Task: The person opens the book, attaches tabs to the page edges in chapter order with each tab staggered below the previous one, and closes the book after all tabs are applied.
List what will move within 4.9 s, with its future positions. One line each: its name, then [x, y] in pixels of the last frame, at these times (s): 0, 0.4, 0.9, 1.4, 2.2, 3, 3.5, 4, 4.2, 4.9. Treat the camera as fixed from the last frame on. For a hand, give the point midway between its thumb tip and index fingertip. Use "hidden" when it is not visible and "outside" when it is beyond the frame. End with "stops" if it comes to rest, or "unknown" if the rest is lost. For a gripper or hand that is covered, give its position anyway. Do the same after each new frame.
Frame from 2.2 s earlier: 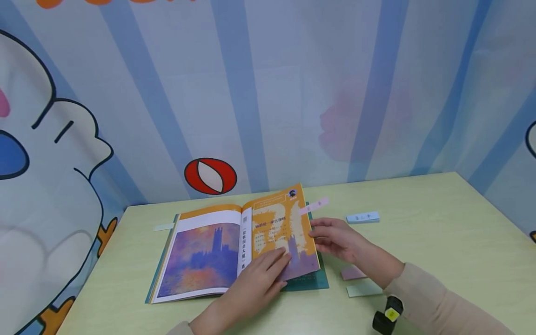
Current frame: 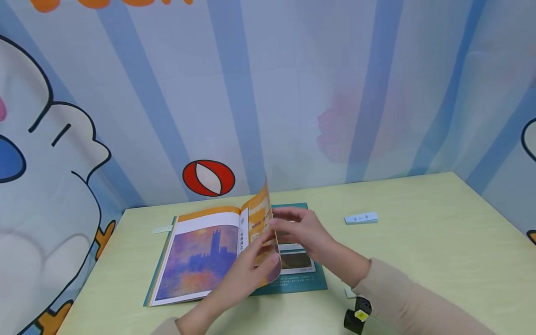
left hand: [276, 234] [263, 224] [252, 224] [243, 228] [206, 232] [173, 241] [165, 251] [166, 265] [166, 265] [189, 249]
right hand: [270, 212] [257, 211] [247, 215] [242, 222] [232, 239] [224, 263] [224, 280] [225, 287] stops

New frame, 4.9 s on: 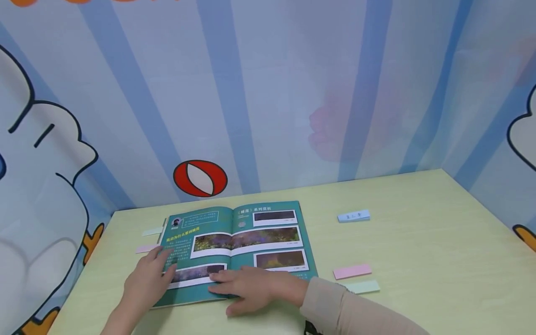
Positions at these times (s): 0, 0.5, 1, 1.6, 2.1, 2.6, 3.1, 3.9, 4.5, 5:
left hand: [181, 251] [230, 224] [238, 218] [237, 219] unknown
right hand: [220, 288] [223, 265] [222, 266] [222, 275] unknown

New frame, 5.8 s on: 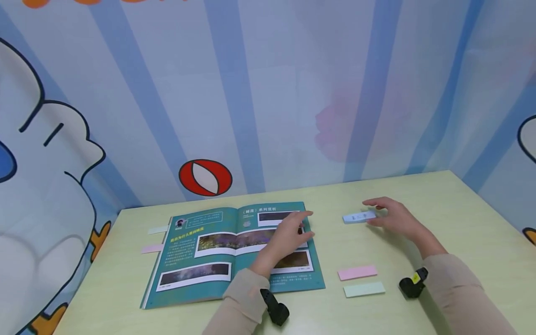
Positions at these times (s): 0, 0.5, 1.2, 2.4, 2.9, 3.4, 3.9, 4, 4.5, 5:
blue sticky tab pad: [359, 218] [359, 218] [359, 217] [342, 222] [336, 221] [335, 228] [328, 239] [328, 244] [326, 264] [324, 276]
blue tab with handwriting: [359, 217] [359, 217] [359, 217] [342, 221] [336, 220] [335, 227] [328, 238] [328, 243] [326, 263] [324, 275]
left hand: [309, 218] [318, 217] [331, 214] [329, 218] [324, 220] [323, 229] [317, 239] [316, 242] [313, 260] [311, 272]
right hand: [357, 208] [355, 210] [352, 214] [336, 219] [331, 219] [330, 227] [324, 239] [324, 242] [322, 260] [319, 271]

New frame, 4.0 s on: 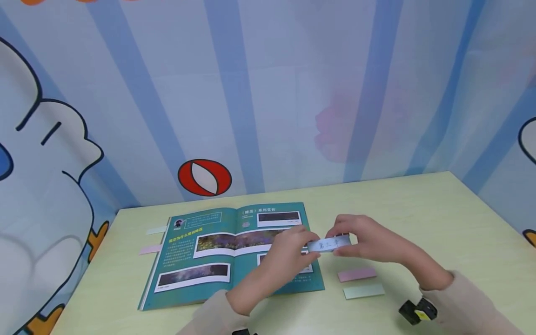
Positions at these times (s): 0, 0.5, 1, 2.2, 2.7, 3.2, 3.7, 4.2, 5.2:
blue sticky tab pad: [328, 245] [326, 265] [324, 277] [318, 270] [317, 270] stops
blue tab with handwriting: [328, 244] [326, 264] [323, 277] [318, 270] [316, 269] [315, 269] [315, 270] [313, 271] [309, 274]
left hand: [316, 243] [313, 261] [311, 273] [306, 266] stops
right hand: [324, 243] [322, 262] [319, 272] [326, 250] [324, 251] [324, 250] [323, 252] [319, 257] [316, 269]

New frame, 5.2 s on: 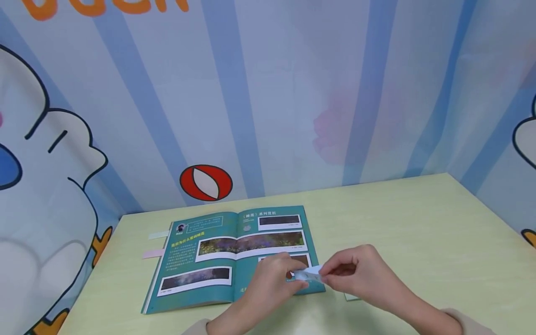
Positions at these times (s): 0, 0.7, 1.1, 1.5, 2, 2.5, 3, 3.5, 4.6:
blue sticky tab pad: [313, 272] [314, 272] [314, 270] [330, 262] [348, 254] [353, 259] stops
blue tab with handwriting: [309, 274] [307, 283] [303, 295] [315, 262] [320, 244] [324, 238] [324, 236] [319, 245] [322, 249]
left hand: [305, 269] [305, 268] [306, 267] [315, 258] [335, 249] [339, 254] [313, 240] [301, 240] [308, 253]
right hand: [316, 269] [312, 281] [315, 280] [329, 246] [335, 230] [338, 225] [335, 225] [330, 232] [329, 235]

